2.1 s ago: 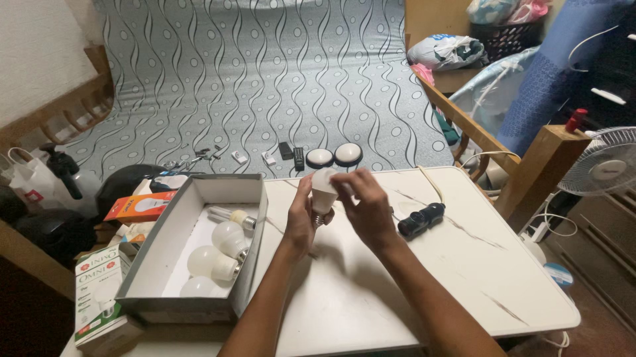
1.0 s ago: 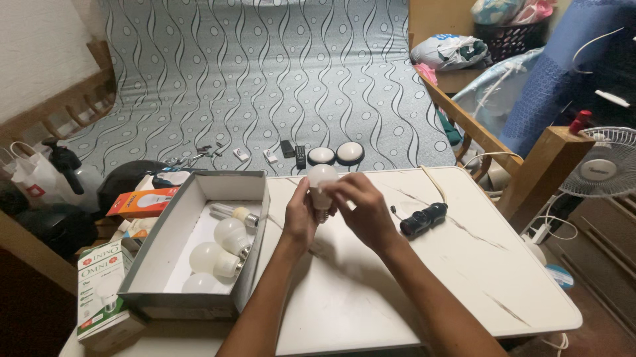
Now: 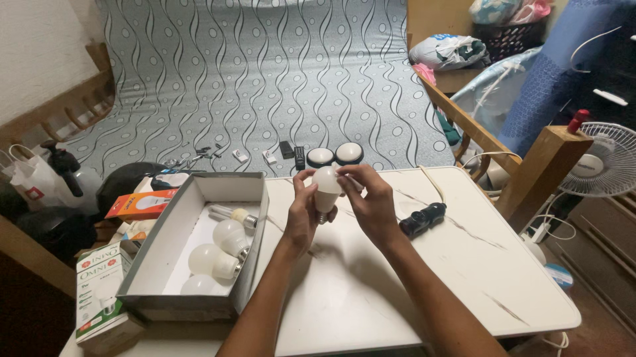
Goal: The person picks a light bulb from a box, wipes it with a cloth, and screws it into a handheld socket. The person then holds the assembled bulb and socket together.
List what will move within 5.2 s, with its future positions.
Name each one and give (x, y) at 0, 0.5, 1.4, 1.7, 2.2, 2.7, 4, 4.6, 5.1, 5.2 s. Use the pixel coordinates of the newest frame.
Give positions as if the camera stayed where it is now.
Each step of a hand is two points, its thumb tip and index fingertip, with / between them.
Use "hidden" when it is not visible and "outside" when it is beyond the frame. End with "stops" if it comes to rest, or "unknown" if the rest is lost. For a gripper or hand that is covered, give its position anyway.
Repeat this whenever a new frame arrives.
white LED light bulb: (326, 190) (325, 180) (327, 173) (330, 180) (333, 180) (335, 179) (332, 173) (335, 178) (327, 175) (328, 174)
small white wiping cloth: (340, 177) (336, 173) (328, 185) (347, 167) (346, 166) (344, 160) (328, 181) (349, 168) (362, 163) (352, 165)
left hand: (312, 183)/(318, 173) (331, 186)/(328, 170) (326, 186)/(322, 173) (326, 185)/(336, 189) (338, 195)/(322, 181) (336, 191)/(324, 178) (327, 183)/(320, 174) (334, 187)/(333, 176) (324, 181)/(327, 176) (325, 181)/(329, 177)
right hand: (340, 180)/(341, 172) (342, 180)/(343, 174) (338, 191)/(330, 182) (352, 175)/(347, 163) (351, 175)/(345, 163) (354, 172)/(349, 159) (337, 188)/(333, 180) (350, 171)/(353, 165) (379, 158)/(374, 157) (356, 171)/(355, 169)

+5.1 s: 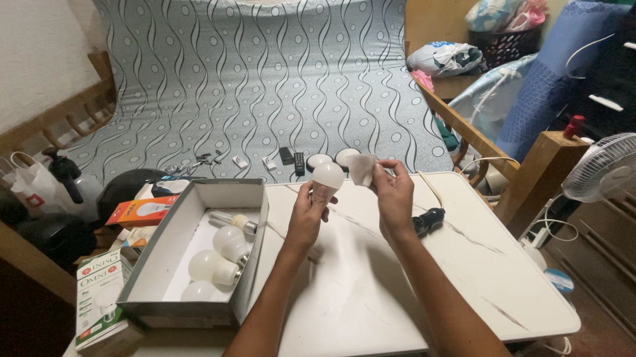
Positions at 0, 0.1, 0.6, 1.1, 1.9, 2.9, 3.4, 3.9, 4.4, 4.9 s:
white LED light bulb: (327, 180) (328, 180) (335, 184) (339, 186) (336, 188) (339, 190) (341, 187) (335, 194) (335, 179) (336, 191)
small white wiping cloth: (362, 169) (352, 171) (351, 181) (353, 176) (348, 177) (349, 172) (351, 171) (342, 175) (354, 189) (341, 181)
left hand: (324, 187)/(327, 182) (324, 187)/(328, 183) (332, 190)/(334, 185) (343, 200)/(330, 184) (328, 192)/(324, 181) (345, 206)/(326, 182) (338, 196)/(332, 185) (343, 202)/(333, 184) (328, 192)/(326, 182) (341, 200)/(334, 182)
right hand: (378, 164)/(373, 163) (355, 177)/(355, 175) (356, 175)/(349, 168) (356, 172)/(358, 171) (353, 178)/(352, 172) (354, 175)/(350, 167) (356, 173)/(352, 165) (346, 185)/(342, 174) (361, 176)/(349, 172) (349, 179)/(341, 167)

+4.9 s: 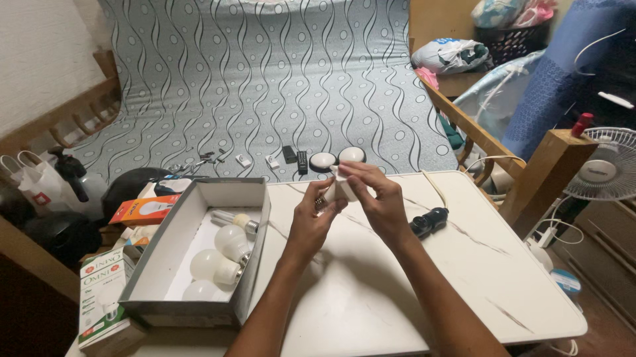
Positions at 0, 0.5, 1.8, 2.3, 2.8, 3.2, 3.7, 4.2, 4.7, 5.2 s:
white LED light bulb: (337, 191) (319, 171) (349, 192) (307, 173) (335, 184) (321, 174) (330, 176) (322, 176) (325, 174) (339, 189)
small white wiping cloth: (342, 181) (338, 180) (356, 174) (325, 174) (342, 164) (339, 175) (346, 180) (329, 160) (342, 177) (336, 169)
left hand: (342, 200)/(335, 182) (315, 183)/(316, 178) (346, 208)/(335, 185) (314, 184)/(304, 188) (332, 195)/(323, 183) (313, 185)/(318, 187) (323, 189)/(320, 183) (329, 190)/(327, 192) (326, 188)/(324, 188) (339, 201)/(333, 192)
right hand: (350, 179)/(342, 167) (377, 166)/(337, 165) (389, 159)/(346, 173) (342, 187)/(326, 166) (371, 168)/(341, 163) (354, 181)/(338, 158) (386, 162)/(343, 159) (340, 191)/(328, 160) (372, 168)/(339, 160) (364, 172)/(339, 162)

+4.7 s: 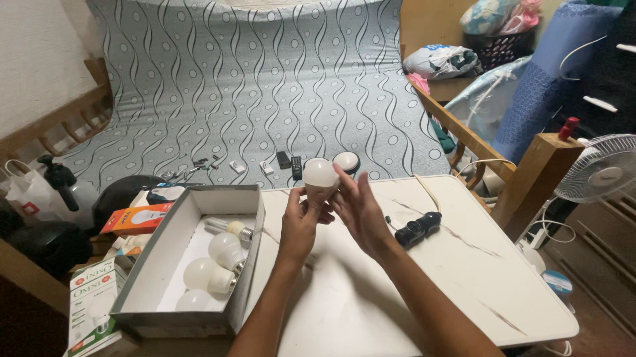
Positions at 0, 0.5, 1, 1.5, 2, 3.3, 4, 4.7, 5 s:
white LED light bulb: (319, 178) (333, 193) (313, 178) (312, 182) (316, 182) (327, 183) (333, 177) (337, 182) (337, 181)
small white wiping cloth: (336, 181) (329, 173) (328, 173) (320, 178) (325, 178) (340, 178) (330, 187) (327, 196) (324, 199)
left hand: (320, 193)/(318, 192) (333, 205)/(327, 197) (315, 191)/(317, 193) (312, 190)/(321, 192) (320, 193)/(328, 187) (316, 194)/(321, 198) (323, 198)/(320, 189) (331, 205)/(323, 194) (329, 205)/(320, 196)
right hand: (366, 173)/(333, 165) (358, 177)/(333, 167) (349, 184)/(332, 166) (334, 192)/(322, 170) (335, 195)/(330, 174) (344, 186)/(343, 177) (344, 191)/(337, 182) (340, 198)/(330, 190) (337, 200)/(331, 192)

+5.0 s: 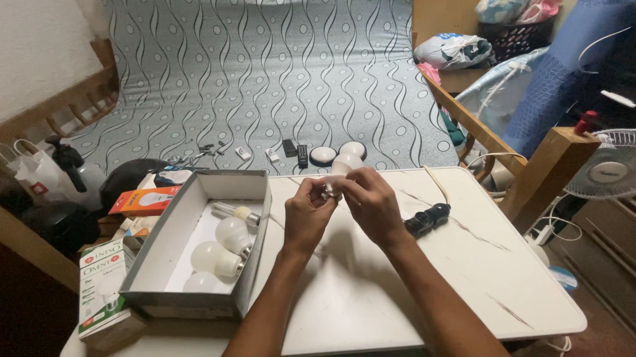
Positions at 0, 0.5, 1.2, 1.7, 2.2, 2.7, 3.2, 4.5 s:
small white wiping cloth: (332, 186) (346, 174) (356, 166) (348, 175) (330, 186) (351, 173) (359, 166) (352, 172)
right hand: (345, 188)/(339, 179) (354, 176)/(349, 168) (357, 169)/(357, 163) (354, 176)/(350, 166) (341, 191)/(334, 181) (355, 175)/(355, 168) (355, 172)/(357, 166) (358, 169)/(363, 164)

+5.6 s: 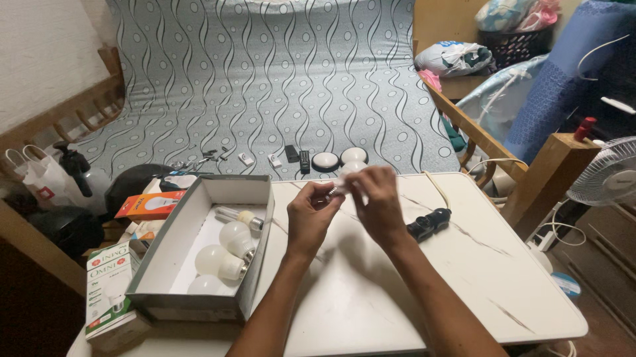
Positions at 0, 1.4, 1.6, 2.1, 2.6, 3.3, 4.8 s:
small white wiping cloth: (342, 185) (340, 184) (356, 175) (353, 181) (359, 174) (356, 174) (337, 187)
right hand: (348, 187)/(349, 180) (344, 188)/(347, 183) (360, 178)/(363, 172) (357, 179)/(358, 174) (361, 175)/(361, 174) (360, 176)/(362, 172) (345, 191)/(345, 185)

